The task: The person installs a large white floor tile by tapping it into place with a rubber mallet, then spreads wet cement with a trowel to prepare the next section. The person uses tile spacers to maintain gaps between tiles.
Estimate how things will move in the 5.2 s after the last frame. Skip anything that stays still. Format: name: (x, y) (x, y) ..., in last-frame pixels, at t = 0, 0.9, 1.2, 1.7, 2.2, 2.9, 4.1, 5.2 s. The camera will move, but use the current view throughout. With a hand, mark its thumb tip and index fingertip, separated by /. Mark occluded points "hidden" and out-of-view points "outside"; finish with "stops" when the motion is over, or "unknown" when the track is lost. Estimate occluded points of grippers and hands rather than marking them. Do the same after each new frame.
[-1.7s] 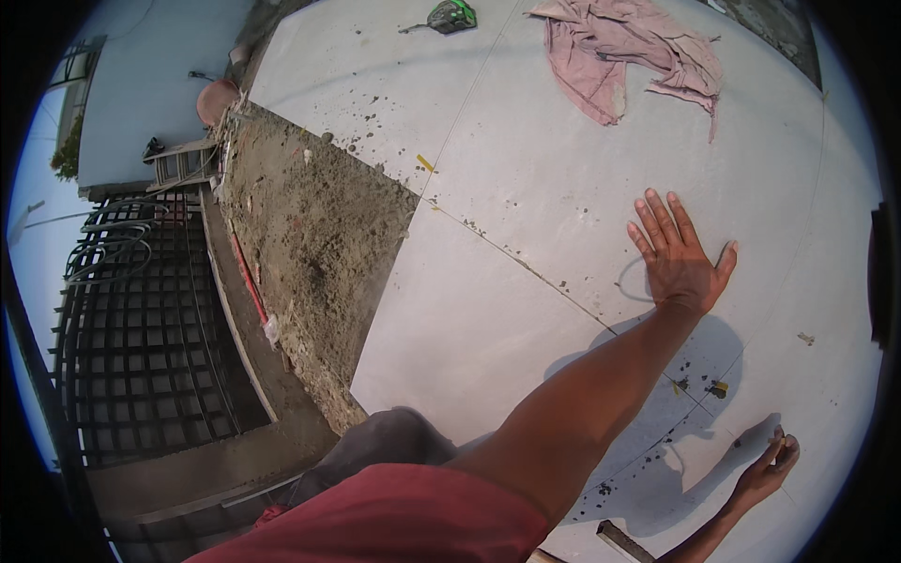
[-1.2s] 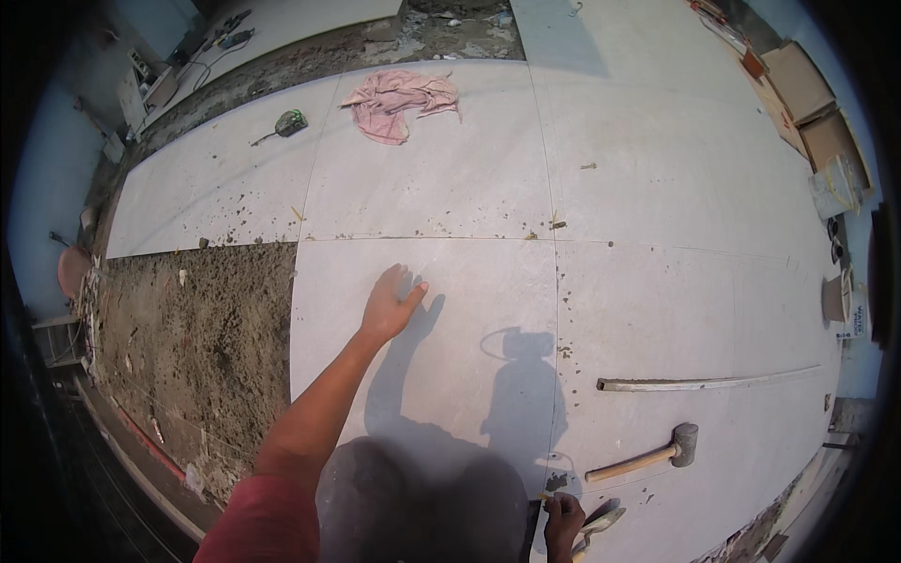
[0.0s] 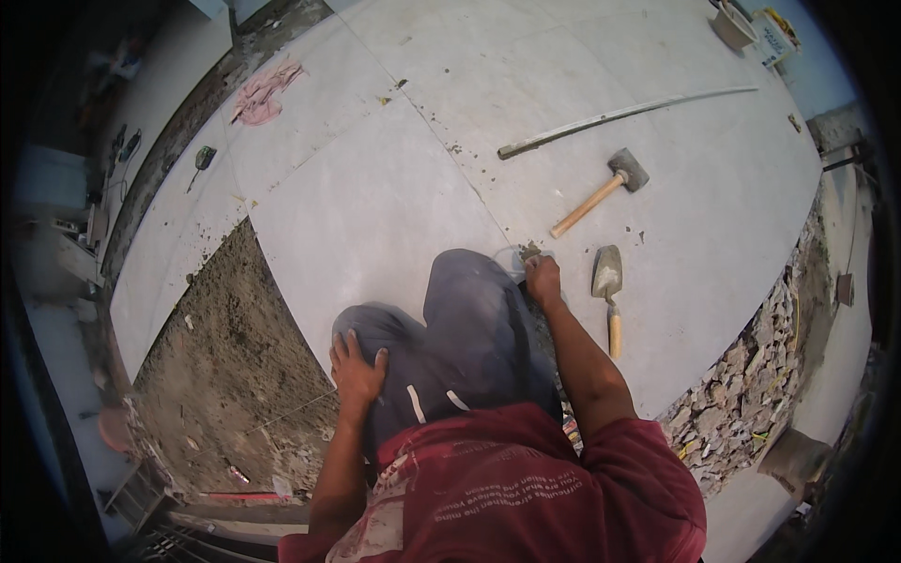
rubber mallet with wooden handle: (611, 186) (612, 181) (615, 182) (599, 183) (354, 195) (348, 240) (317, 232) (304, 151)
left hand: (383, 354)/(346, 332) (382, 348)/(345, 327) (378, 349)/(342, 325) (390, 343)/(351, 324) (372, 304)/(346, 303) (364, 312)/(341, 299) (382, 333)/(355, 328) (387, 317)/(340, 298)
right hand: (525, 266)/(527, 265) (562, 224)/(574, 208) (565, 226)/(575, 218) (588, 236)/(591, 244) (417, 245)/(431, 250) (391, 264)/(414, 270) (381, 276)/(400, 283) (341, 238)/(356, 241)

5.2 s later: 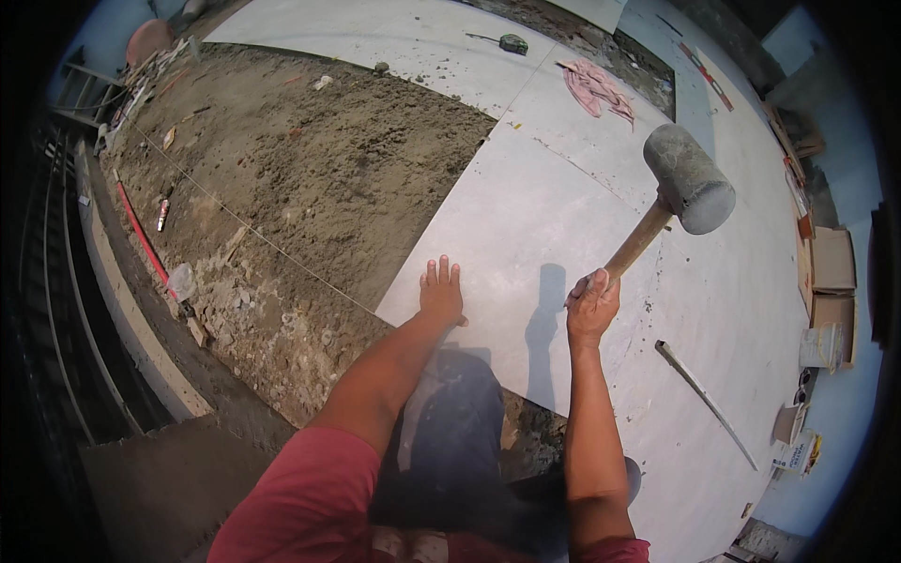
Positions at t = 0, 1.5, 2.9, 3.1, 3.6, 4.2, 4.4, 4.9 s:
rubber mallet with wooden handle: (663, 208) (580, 285) stops
steel trowel with wooden handle: hidden (602, 488) (626, 507) (626, 503) (623, 505) (624, 507) (633, 513) (635, 518)
left hand: (463, 324)/(453, 264) (451, 295)/(438, 267) unknown
right hand: (599, 274)/(586, 283) (567, 489)/(570, 500) (624, 511)/(628, 515) (626, 508)/(631, 512) (624, 508)/(631, 517) (620, 511)/(625, 518) (616, 514)/(616, 522) (615, 507)/(614, 502)

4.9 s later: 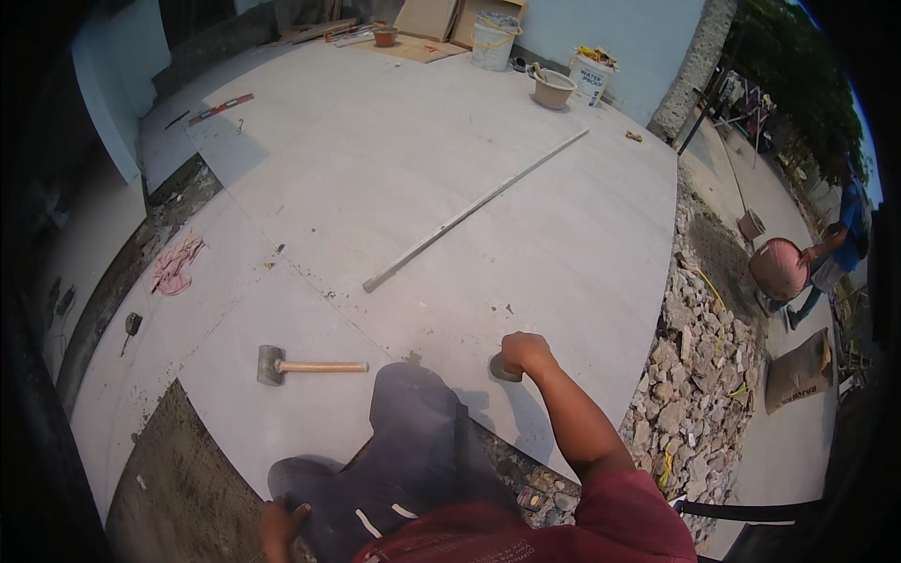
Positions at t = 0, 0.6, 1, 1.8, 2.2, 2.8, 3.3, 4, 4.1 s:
steel trowel with wooden handle: (507, 367) (514, 345) (480, 355) (380, 381) (203, 484) (140, 471) (137, 491) outside (158, 560)
whitish stone: (141, 481) (141, 481) (141, 481) (141, 481) (141, 481) (141, 481) (141, 481) outside outside
left hand: (310, 513)/(281, 501) (332, 496)/(286, 495) (336, 521)/(303, 527) outside outside outside unknown
right hand: (516, 362)/(515, 359) (523, 334)/(533, 325) (527, 354)/(542, 353) (439, 415)/(456, 393) (221, 499)/(223, 486) (142, 478)/(149, 472) (141, 507)/(145, 493) outside outside/(168, 560)

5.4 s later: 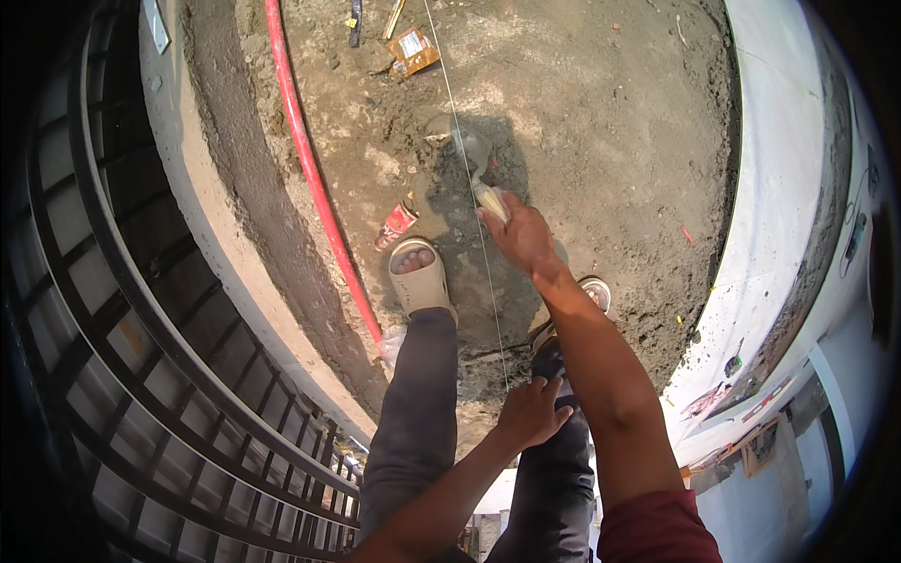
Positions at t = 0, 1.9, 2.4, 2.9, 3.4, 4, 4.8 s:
steel trowel with wooden handle: (474, 172) (563, 38) outside outside outside (525, 108) (745, 86)
orange and white wrapper: (412, 51) (335, 127) stops
small pale yellow stick: (394, 17) (325, 98) stops
left hand: (566, 410)/(554, 382) (570, 404)/(556, 373) (584, 394)/(567, 359) (587, 394)/(572, 355) (585, 387)/(567, 350) (562, 397)/(555, 372) (559, 396)/(540, 364)
right hand: (502, 199)/(514, 187) (517, 81)/(536, 82) outside/(553, 1) outside outside (531, 147)/(547, 147) (736, 103)/(740, 100)

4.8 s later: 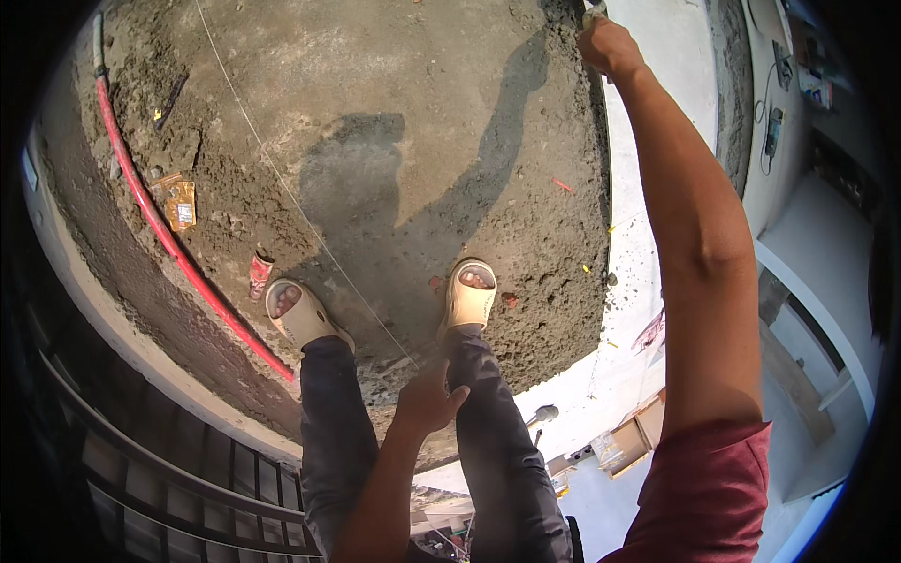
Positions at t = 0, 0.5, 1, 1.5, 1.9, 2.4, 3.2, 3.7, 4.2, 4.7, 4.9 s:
steel trowel with wooden handle: (593, 11) (617, 237) (631, 226) (644, 195) (648, 213) (579, 235) (607, 244) (605, 331) (603, 346) (598, 355) (586, 360)
left hand: (466, 389)/(441, 360) (456, 387)/(431, 361) (449, 386)/(423, 362) (441, 389)/(413, 367) (437, 386)/(410, 366) (435, 389)/(408, 369) (437, 383)/(411, 360) (436, 379)/(411, 358) (428, 379)/(405, 356) (445, 375)/(426, 348) (557, 388)/(539, 363)
right hand: (584, 32)/(592, 28) (608, 273)/(620, 251) (613, 265)/(621, 265) (608, 220)/(618, 227) (612, 242)/(617, 247) (570, 270)/(579, 267) (601, 280)/(609, 275) (599, 355)/(605, 354) (593, 367)/(600, 367) (587, 365)/(589, 367) (571, 378)/(566, 381)

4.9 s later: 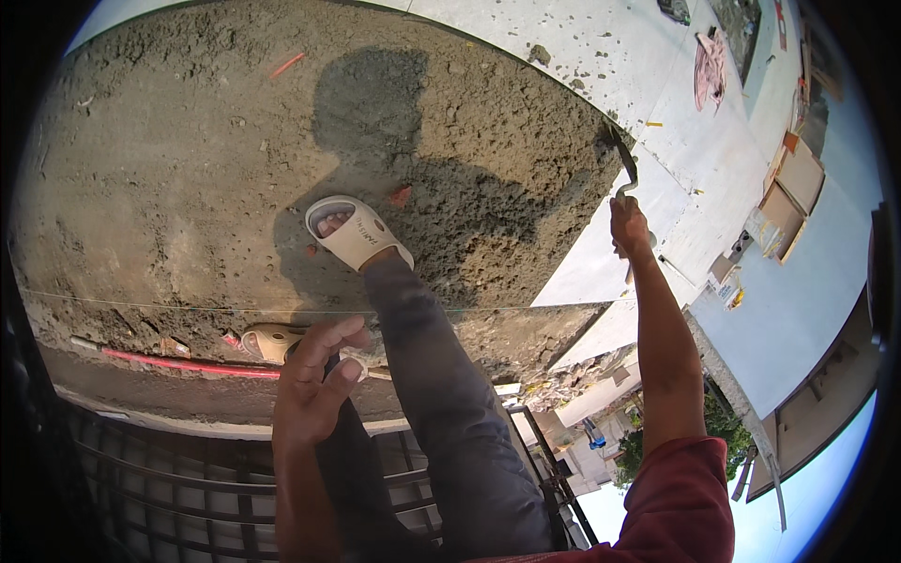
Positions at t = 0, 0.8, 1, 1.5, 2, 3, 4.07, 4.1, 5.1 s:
steel trowel with wooden handle: (626, 167) (459, 271) (436, 227) (413, 245) (385, 393) (343, 337) (342, 335) (347, 344) (374, 369)
orange brick fragment: (401, 196) (401, 196) (404, 193) (389, 228) (371, 302) stops
right hand: (617, 205)/(616, 210) (468, 328)/(477, 298) (448, 290)/(452, 263) (419, 301)/(416, 284) (359, 431)/(372, 430) (306, 354)/(322, 355) (328, 362)/(336, 359) (326, 365)/(336, 361) (343, 384)/(345, 381)

